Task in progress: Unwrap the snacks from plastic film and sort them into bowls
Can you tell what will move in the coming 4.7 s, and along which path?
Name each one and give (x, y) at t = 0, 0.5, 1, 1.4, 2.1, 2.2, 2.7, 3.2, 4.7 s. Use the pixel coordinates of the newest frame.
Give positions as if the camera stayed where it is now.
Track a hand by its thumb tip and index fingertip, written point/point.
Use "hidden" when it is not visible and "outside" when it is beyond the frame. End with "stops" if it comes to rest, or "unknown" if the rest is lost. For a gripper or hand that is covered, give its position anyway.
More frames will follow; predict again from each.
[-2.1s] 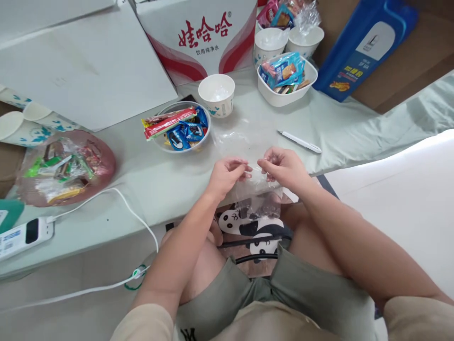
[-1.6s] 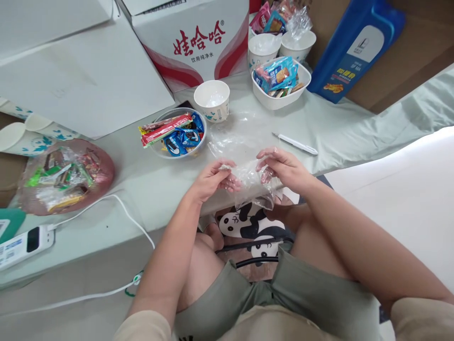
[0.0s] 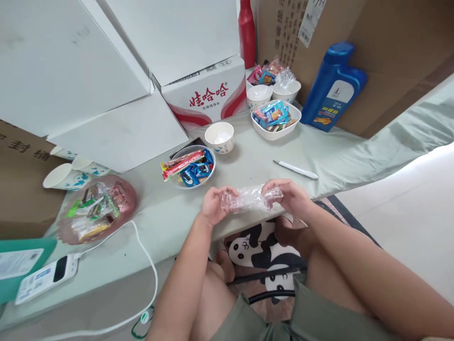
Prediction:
clear plastic film: (251, 199) (250, 183) (246, 188) (216, 132) hidden hidden hidden hidden hidden
white paper cup with teal print: (220, 138) (220, 138) (220, 138) (220, 138) (231, 131) (236, 125) (241, 125) stops
clear plastic film wrapper: (94, 200) (94, 200) (94, 200) (94, 200) (94, 200) (94, 200) (94, 200) (94, 200) (115, 167)
green-edged cracker packets: (91, 202) (91, 202) (91, 202) (91, 202) (91, 202) (91, 202) (91, 202) (91, 202) (119, 171)
left hand: (231, 189)/(232, 194) (244, 196)/(241, 190) (238, 190)/(240, 187) (235, 194)/(239, 198) (231, 189)/(236, 193) (221, 189)/(227, 192) (156, 200)/(154, 200) (103, 222)/(105, 221) (105, 207)/(101, 204)
right hand: (270, 190)/(265, 197) (259, 189)/(263, 189) (247, 187)/(248, 184) (223, 131)/(217, 130) (233, 136)/(235, 138) (239, 131)/(235, 127) (186, 195)/(181, 197) (112, 192)/(108, 181) (113, 193)/(129, 182)

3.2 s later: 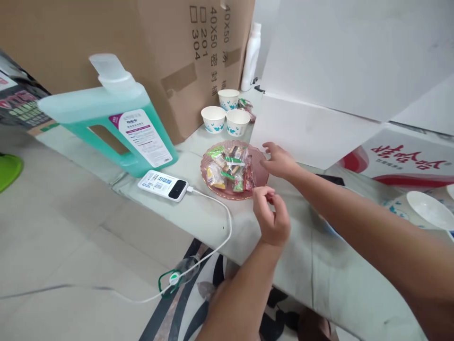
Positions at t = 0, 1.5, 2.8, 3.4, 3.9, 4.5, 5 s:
clear plastic film wrapper: (233, 161) (354, 169) outside outside (452, 304) outside outside
green-edged cracker packets: (232, 163) (358, 177) outside (450, 294) (434, 286) (440, 284) (445, 288)
left hand: (274, 195)/(274, 194) (340, 207)/(332, 198) outside outside/(437, 270) (452, 298)/(418, 258) (438, 304)/(437, 291) (443, 307)/(435, 299)
right hand: (264, 162)/(261, 148) (338, 193)/(343, 189) outside outside (448, 316)/outside outside/(452, 300) outside/(449, 321)

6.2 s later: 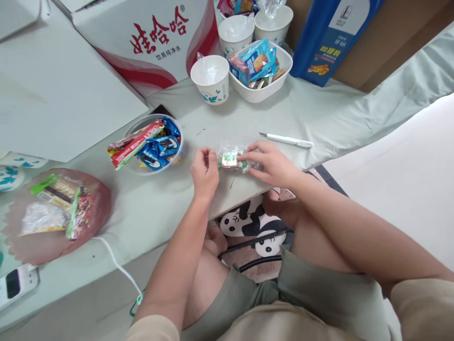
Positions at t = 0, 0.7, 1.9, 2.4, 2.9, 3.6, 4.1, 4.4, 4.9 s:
clear plastic film wrapper: (233, 158) (237, 149) (250, 166) (253, 171) (244, 198) (233, 193) (235, 185) (236, 190) (232, 186)
green-edged cracker packets: (231, 159) (228, 154) (239, 163) (239, 163) (233, 170) (233, 167) (236, 158) (241, 156) (272, 128)
left hand: (217, 152)/(215, 155) (198, 155)/(194, 162) (223, 172)/(206, 156) (229, 192)/(229, 196) (223, 185)/(215, 175) (201, 157)/(203, 162) (206, 154)/(213, 159) (211, 152)/(221, 157) (204, 160)/(207, 166)
right hand: (247, 168)/(236, 161) (279, 140)/(284, 139) (280, 154)/(278, 157) (280, 163)/(273, 175) (246, 181)/(235, 180) (238, 171)/(228, 159) (245, 161)/(239, 152) (242, 167)/(239, 150) (261, 135)/(261, 134)

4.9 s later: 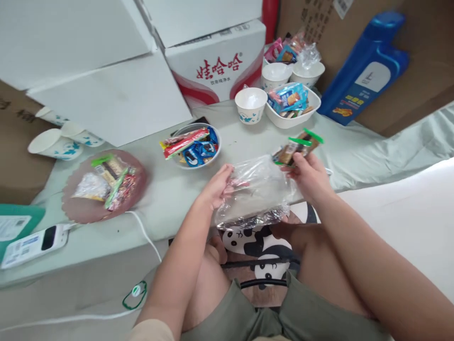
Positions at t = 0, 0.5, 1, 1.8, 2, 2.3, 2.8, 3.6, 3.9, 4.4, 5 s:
clear plastic film wrapper: (254, 192) (244, 192) (249, 197) (247, 200) (246, 201) (247, 199) (244, 200) (244, 203) (245, 203) (240, 201) (244, 200)
green-edged cracker packets: (298, 150) (311, 142) (211, 144) (212, 143) (210, 144) (211, 150) (203, 156) (209, 146) stops
dark red snack bar: (183, 138) (183, 138) (183, 138) (183, 138) (183, 138) (183, 138) (183, 138) (183, 138) (177, 135) (197, 149) (201, 142)
left hand: (235, 165)/(236, 171) (222, 167)/(221, 173) (233, 172)/(233, 176) (234, 175)/(234, 181) (233, 175)/(234, 181) (233, 175)/(234, 181) (233, 177)/(233, 182) (230, 174)/(232, 178) (231, 174)/(232, 178) (227, 172)/(228, 177) (223, 163)/(224, 168)
right hand: (290, 153)/(288, 153) (304, 142)/(303, 145) (209, 151)/(203, 142) (218, 150)/(198, 135) (215, 147)/(202, 139) (213, 146)/(209, 149) (190, 153)/(192, 151) (188, 127)/(181, 124) (185, 132)/(176, 130) (205, 139)/(195, 139) (265, 175)/(271, 167)

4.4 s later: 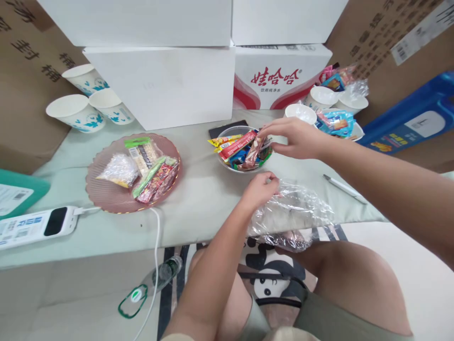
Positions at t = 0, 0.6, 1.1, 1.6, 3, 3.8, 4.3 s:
clear plastic film wrapper: (291, 214) (294, 214) (302, 213) (318, 210) (314, 200) (347, 214) (343, 196)
dark red snack bar: (254, 152) (259, 143) stops
left hand: (279, 181)/(279, 186) (282, 171)/(277, 177) (289, 177)/(279, 182) (299, 163)/(280, 169) (294, 160)/(276, 165) (315, 198)/(294, 178) (359, 160)/(358, 164)
right hand: (276, 144)/(261, 141) (318, 191)/(320, 185) (345, 198)/(342, 195) (362, 192)/(353, 186) (358, 181)/(348, 185) (409, 176)/(381, 191) (381, 179)/(371, 176)

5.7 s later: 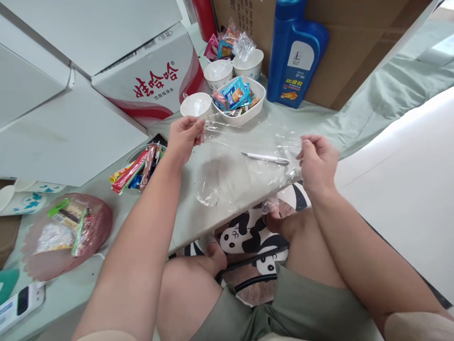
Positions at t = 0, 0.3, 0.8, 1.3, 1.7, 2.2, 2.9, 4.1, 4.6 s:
clear plastic film wrapper: (248, 166) (251, 169) (243, 179) (238, 185) (228, 191) (249, 187) (234, 197) (240, 193) (235, 195)
left hand: (208, 121)/(202, 127) (232, 128)/(227, 125) (180, 161)/(205, 166) (192, 177)/(193, 178) (193, 178)/(193, 177) (206, 185)/(207, 181) (179, 196)/(178, 192) (208, 196)/(205, 177) (200, 195)/(198, 179)
right hand: (304, 140)/(301, 142) (280, 152)/(293, 127) (271, 146)/(272, 150) (275, 141)/(278, 144) (254, 160)/(263, 155) (267, 152)/(279, 149) (261, 171)/(268, 168) (272, 162)/(265, 167) (299, 153)/(291, 134)

